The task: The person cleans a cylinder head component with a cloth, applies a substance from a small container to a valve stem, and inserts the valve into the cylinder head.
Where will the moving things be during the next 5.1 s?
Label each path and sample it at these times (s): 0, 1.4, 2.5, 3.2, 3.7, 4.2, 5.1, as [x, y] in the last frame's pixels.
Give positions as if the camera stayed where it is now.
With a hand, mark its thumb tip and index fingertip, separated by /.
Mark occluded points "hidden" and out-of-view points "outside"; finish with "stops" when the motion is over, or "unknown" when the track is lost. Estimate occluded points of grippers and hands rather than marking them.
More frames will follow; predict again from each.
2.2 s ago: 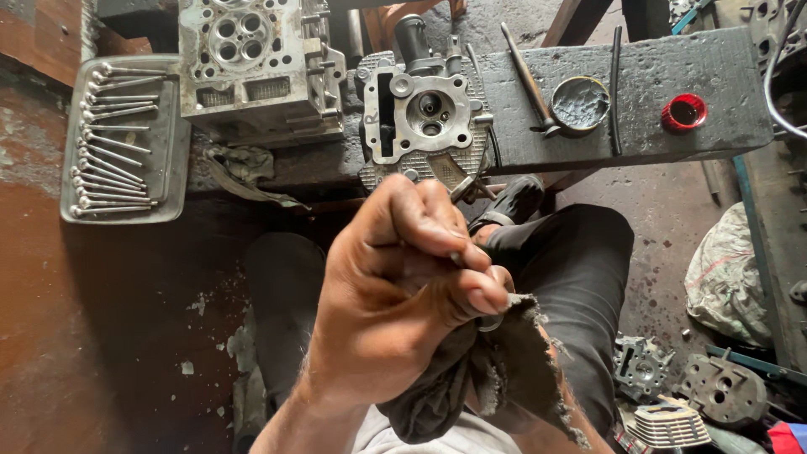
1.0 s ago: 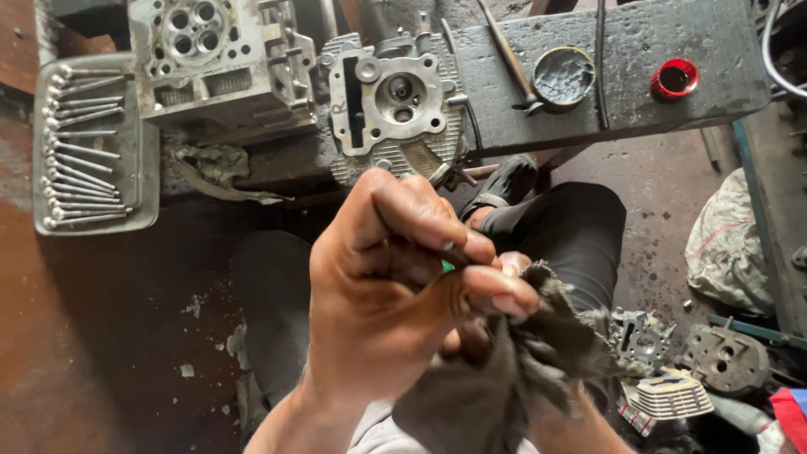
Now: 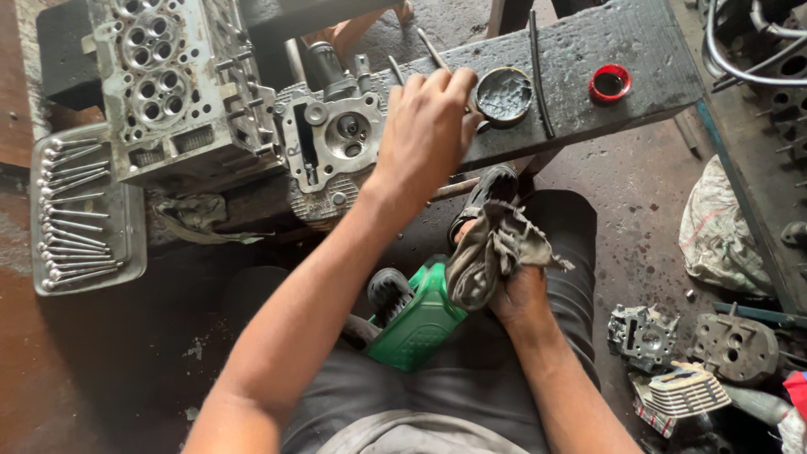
gray cloth rag: [494, 252] [380, 278] [400, 156] [389, 213] [378, 203] [374, 201] [373, 153]
small single-cylinder head: [335, 141] [355, 144] [366, 142] [348, 147] [349, 149] [345, 149] [341, 145]
metal engine valve: [480, 125] [406, 150] stops
left hand: [477, 127]/[470, 94] [324, 49]/[317, 79] [331, 41]/[271, 8] [334, 75]/[281, 38] [334, 76]/[279, 36] [333, 81]/[284, 39] [325, 71]/[271, 30]
right hand: [512, 224]/[481, 219] [379, 245]/[370, 248] [401, 187]/[405, 149] [389, 196]/[376, 204] [373, 195]/[386, 186] [377, 186]/[381, 194] [390, 206]/[381, 185]

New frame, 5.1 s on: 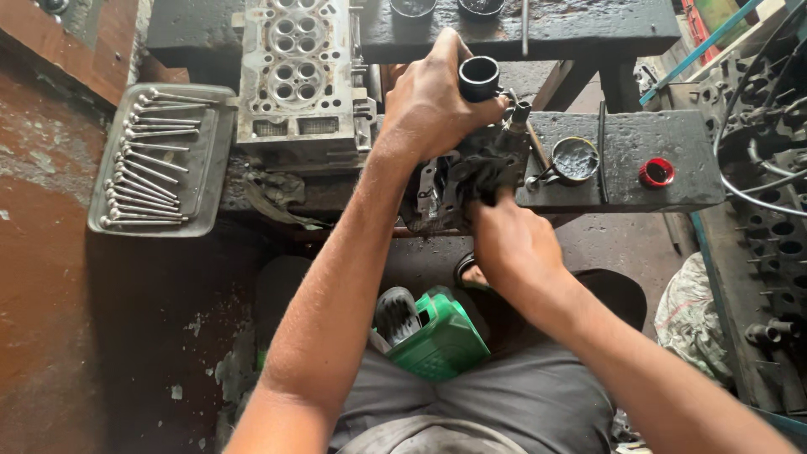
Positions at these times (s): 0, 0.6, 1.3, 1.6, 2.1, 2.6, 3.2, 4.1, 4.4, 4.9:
gray cloth rag: [483, 180] [491, 345] [494, 252] [475, 197] [490, 259] [473, 267] [478, 248] [473, 203] [452, 230] [483, 193]
left hand: [503, 107]/[465, 65] [509, 104]/[471, 67] [510, 114]/[472, 77] [495, 106]/[470, 68] [504, 107]/[476, 65] [502, 109]/[478, 65] [504, 107]/[479, 66] [495, 103]/[469, 63] [492, 95]/[464, 57] [491, 93]/[453, 60]
right hand: [486, 227]/[480, 209] [486, 314]/[472, 330] [497, 261]/[493, 253] [467, 248]/[483, 233] [512, 241]/[495, 226] [472, 216]/[477, 222] [503, 209]/[490, 206] [473, 218]/[477, 224] [479, 194]/[471, 202] [490, 189]/[478, 192]

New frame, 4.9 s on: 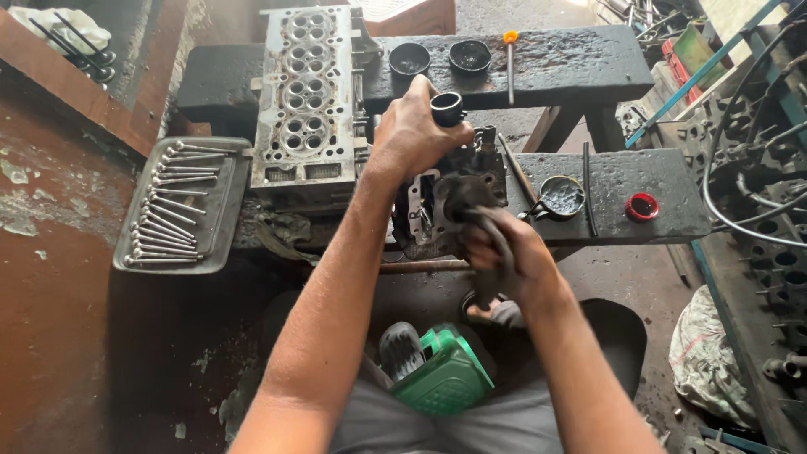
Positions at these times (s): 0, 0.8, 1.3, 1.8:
gray cloth rag: [472, 221] [479, 238] [472, 309] [472, 278]
left hand: [471, 131]/[436, 105] [468, 128]/[438, 101] [471, 110]/[437, 96] [443, 122]/[416, 128]
right hand: [478, 217]/[468, 220] [479, 232]/[489, 234] [466, 270]/[466, 278] [470, 275]/[462, 275]

